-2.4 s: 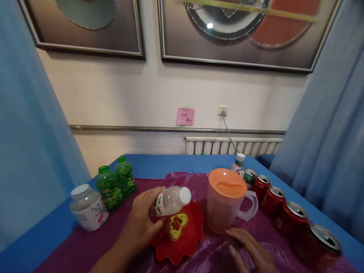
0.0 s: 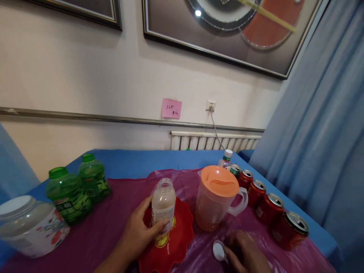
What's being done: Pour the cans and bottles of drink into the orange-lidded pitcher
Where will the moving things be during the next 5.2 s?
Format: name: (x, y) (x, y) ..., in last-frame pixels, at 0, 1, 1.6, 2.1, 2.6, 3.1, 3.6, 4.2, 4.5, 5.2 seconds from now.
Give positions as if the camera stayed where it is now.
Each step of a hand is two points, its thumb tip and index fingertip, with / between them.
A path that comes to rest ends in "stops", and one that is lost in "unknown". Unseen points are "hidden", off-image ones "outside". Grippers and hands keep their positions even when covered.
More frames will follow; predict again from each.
clear bottle with leaf-print label: (163, 208) (167, 213) (167, 220) stops
orange-lidded pitcher: (215, 199) (217, 195) (208, 182) (203, 182) (201, 183) (201, 183) (201, 183) (202, 183) stops
left hand: (163, 217)/(158, 194) (164, 224)/(162, 198) (166, 233)/(165, 202) (167, 237)/(166, 206) (168, 238)/(168, 209) (169, 240)/(167, 208) stops
right hand: (226, 247)/(231, 248) (233, 165)/(238, 178) (209, 152)/(228, 157) (202, 154)/(223, 156) (200, 155)/(221, 156) (200, 155)/(220, 157) (200, 156)/(220, 158) (201, 155)/(222, 156) (201, 154)/(223, 156) (204, 154)/(225, 155)

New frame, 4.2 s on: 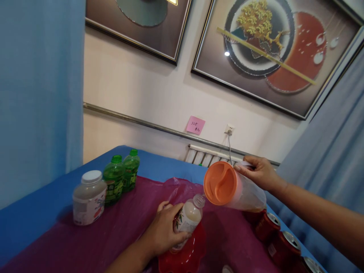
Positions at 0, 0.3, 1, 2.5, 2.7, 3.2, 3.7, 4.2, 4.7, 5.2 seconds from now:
right hand: (233, 167)/(250, 173) (234, 167)/(251, 173) (236, 167)/(252, 173) (238, 167)/(255, 174) (238, 168)/(256, 174) (238, 168)/(256, 174) (238, 168)/(255, 175) (238, 169)/(256, 175) stops

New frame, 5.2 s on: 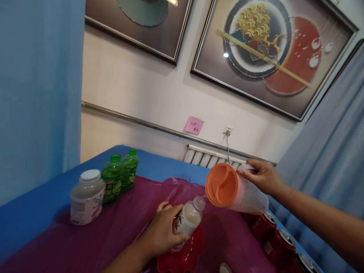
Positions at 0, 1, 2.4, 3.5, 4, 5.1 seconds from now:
white bottle cap: (225, 268) (225, 268) (225, 268) (225, 268) (225, 268) (232, 263)
orange-lidded pitcher: (238, 191) (239, 194) (238, 195) (236, 199) (229, 202) (227, 198)
left hand: (186, 241)/(188, 213) (186, 242)/(188, 212) (186, 242)/(189, 212) (186, 243)/(189, 213) (185, 239)/(187, 208) (181, 230)/(181, 203)
right hand: (236, 170)/(254, 177) (237, 172)/(254, 179) (236, 174)/(255, 180) (236, 177)/(252, 184) (242, 179)/(249, 191) (231, 265)/(228, 257)

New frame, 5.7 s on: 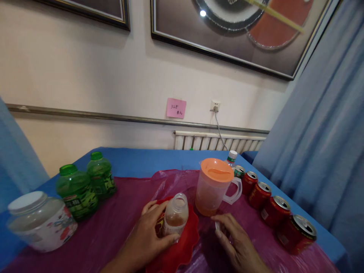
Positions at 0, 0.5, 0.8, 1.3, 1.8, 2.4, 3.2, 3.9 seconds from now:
clear bottle with leaf-print label: (175, 218) (175, 224) (175, 227) (174, 227) (174, 225) (173, 223) (173, 226) (188, 233)
white bottle cap: (218, 227) (185, 208) (185, 213) (183, 213) (183, 213) (180, 208) (186, 216) (203, 217)
left hand: (171, 236)/(172, 203) (174, 241)/(179, 213) (174, 245)/(180, 217) (173, 246)/(179, 215) (174, 244)/(180, 212) (173, 241)/(179, 210) (172, 241)/(181, 209) (172, 253)/(170, 205)
right hand: (218, 233)/(211, 223) (184, 222)/(190, 210) (184, 226)/(185, 206) (191, 225)/(187, 202) (189, 231)/(188, 202) (188, 219)/(185, 198) (186, 227)/(188, 210) (185, 262)/(194, 210)

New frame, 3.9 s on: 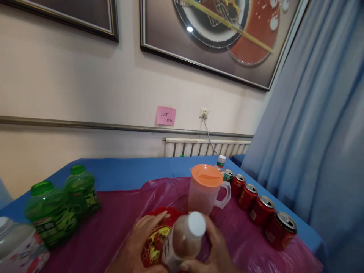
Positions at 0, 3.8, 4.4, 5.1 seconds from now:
clear bottle with leaf-print label: (182, 243) (226, 189) stops
white bottle cap: (196, 224) (231, 171) stops
clear bottle with pink-and-white label: (20, 249) (165, 205) (169, 220) (171, 223)
white bottle cap: (3, 224) (180, 196) (196, 232) (196, 233)
left hand: (166, 270)/(163, 217) (157, 216)/(157, 193) (161, 231)/(173, 216) (161, 232)/(175, 217)
right hand: outside/(188, 219) outside/(205, 261) (193, 241)/(192, 231) (196, 251)/(201, 216)

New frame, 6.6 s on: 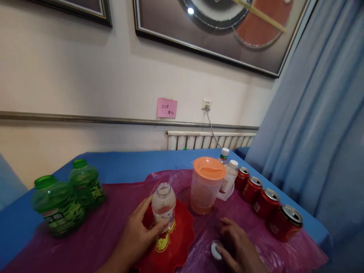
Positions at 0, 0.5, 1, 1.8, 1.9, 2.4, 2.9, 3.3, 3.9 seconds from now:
orange-lidded pitcher: (206, 187) (206, 187) (206, 186) (206, 182) (204, 183) (201, 184) stops
clear bottle with pink-and-white label: (164, 209) (164, 210) (165, 211) (165, 217) (165, 217) (165, 219) stops
left hand: (163, 217)/(156, 196) (162, 221)/(156, 198) (164, 222)/(159, 198) (165, 230)/(163, 203) (164, 231)/(163, 204) (165, 233)/(164, 209) (165, 235)/(164, 214) stops
right hand: (219, 246)/(221, 235) (227, 183)/(230, 181) (227, 165)/(230, 178) (212, 151)/(230, 158) (209, 152)/(228, 157) (202, 156)/(224, 157) (199, 158)/(221, 158) stops

